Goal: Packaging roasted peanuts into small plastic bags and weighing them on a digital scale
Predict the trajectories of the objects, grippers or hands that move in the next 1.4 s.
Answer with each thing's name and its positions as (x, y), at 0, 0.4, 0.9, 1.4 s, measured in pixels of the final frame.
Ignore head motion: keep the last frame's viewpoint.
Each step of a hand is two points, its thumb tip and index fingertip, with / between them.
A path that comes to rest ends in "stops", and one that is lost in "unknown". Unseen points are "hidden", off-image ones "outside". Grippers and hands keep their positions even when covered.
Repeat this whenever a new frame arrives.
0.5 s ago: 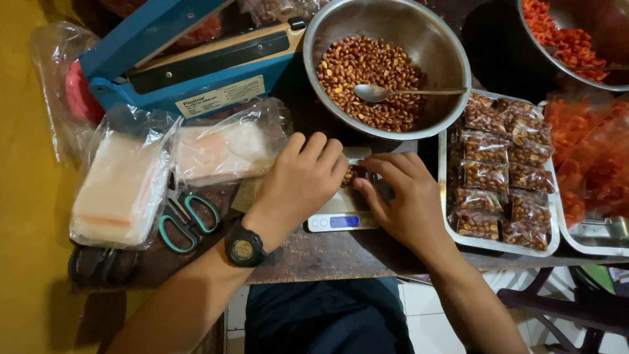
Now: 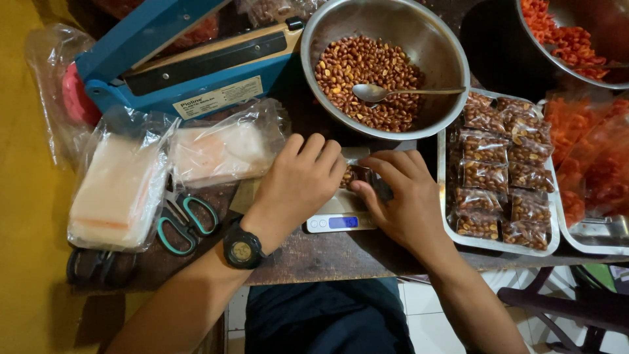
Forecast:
left hand: (334, 160)/(330, 161) (354, 185)/(347, 163) (362, 194)/(367, 166) (366, 195)/(358, 172)
right hand: (354, 180)/(360, 164) (357, 185)/(364, 165) (364, 190)/(368, 175) (373, 193)/(376, 183)

